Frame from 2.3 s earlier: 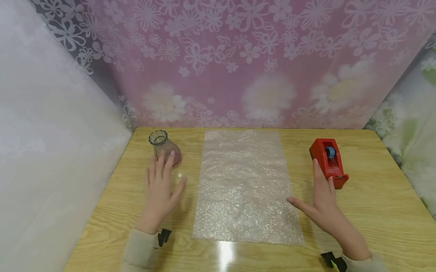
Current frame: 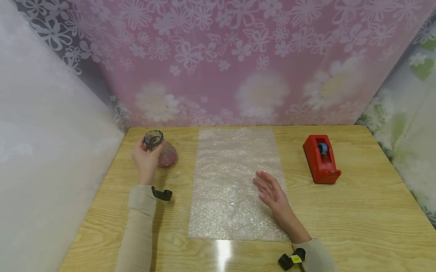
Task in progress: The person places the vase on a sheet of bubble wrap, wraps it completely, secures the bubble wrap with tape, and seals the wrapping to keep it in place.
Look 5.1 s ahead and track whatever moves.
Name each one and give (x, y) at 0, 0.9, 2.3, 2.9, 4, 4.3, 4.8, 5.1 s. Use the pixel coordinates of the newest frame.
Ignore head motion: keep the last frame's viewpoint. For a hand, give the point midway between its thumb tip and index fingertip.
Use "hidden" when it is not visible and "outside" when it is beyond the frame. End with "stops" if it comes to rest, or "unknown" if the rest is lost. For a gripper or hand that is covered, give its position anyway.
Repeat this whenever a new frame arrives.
purple and blue glass vase: (161, 150) (179, 151) (240, 175) (253, 185) (253, 186) (251, 186) (250, 190) (246, 196)
left hand: (164, 138) (184, 139) (247, 162) (259, 170) (251, 173) (247, 176) (236, 185) (231, 191)
right hand: (265, 183) (264, 183) (263, 186) (261, 191) (267, 190) (269, 188) (270, 191) (267, 197)

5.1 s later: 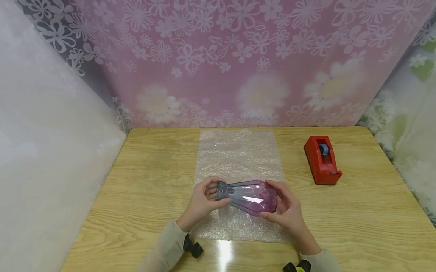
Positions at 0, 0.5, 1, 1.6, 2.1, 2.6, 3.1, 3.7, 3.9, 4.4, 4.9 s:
purple and blue glass vase: (247, 196) (243, 201) (243, 202) (242, 201) (243, 200) (243, 204) (242, 205) stops
left hand: (232, 192) (229, 198) (228, 199) (228, 198) (229, 198) (230, 200) (232, 205) stops
right hand: (268, 197) (263, 202) (261, 202) (261, 201) (262, 200) (263, 205) stops

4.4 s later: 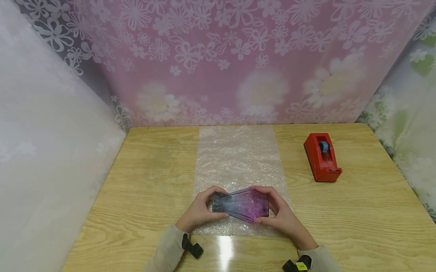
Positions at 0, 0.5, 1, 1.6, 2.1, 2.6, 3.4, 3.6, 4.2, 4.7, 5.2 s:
left hand: (232, 205) (233, 204) (248, 236) (250, 234) (251, 233) (253, 226) (262, 210) (263, 212) (265, 212) (260, 212) (261, 210)
right hand: (260, 203) (260, 203) (261, 203) (260, 203) (260, 203) (260, 203) (260, 203) (260, 204) (260, 203) (256, 212) (255, 206)

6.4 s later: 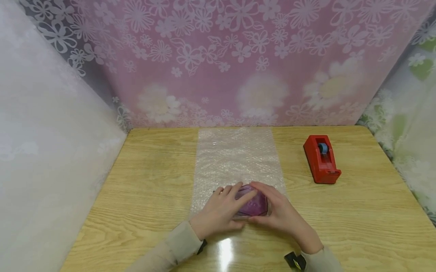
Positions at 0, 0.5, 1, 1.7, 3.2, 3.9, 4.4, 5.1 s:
left hand: (256, 206) (258, 204) (258, 206) (257, 206) (240, 204) (267, 208) stops
right hand: (254, 202) (254, 201) (254, 202) (253, 203) (257, 203) (256, 202) (257, 201) (261, 208)

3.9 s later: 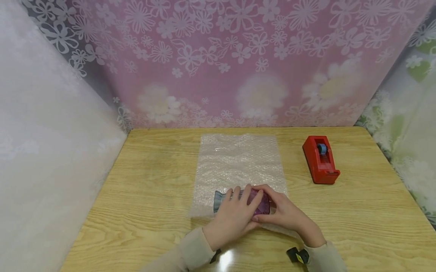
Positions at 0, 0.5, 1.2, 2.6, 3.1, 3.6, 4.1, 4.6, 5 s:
right hand: (256, 202) (256, 201) (260, 207) (263, 200) (261, 198) (263, 196) (262, 197) (261, 199) (260, 202)

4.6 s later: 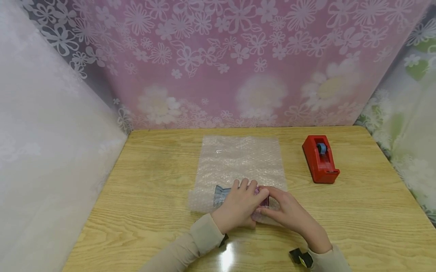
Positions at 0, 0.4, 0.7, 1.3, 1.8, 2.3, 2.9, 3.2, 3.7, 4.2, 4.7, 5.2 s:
left hand: (263, 210) (262, 211) (263, 211) (262, 211) (261, 209) (260, 208) (260, 206) (261, 207) (261, 205) (260, 205) (261, 204) (258, 202)

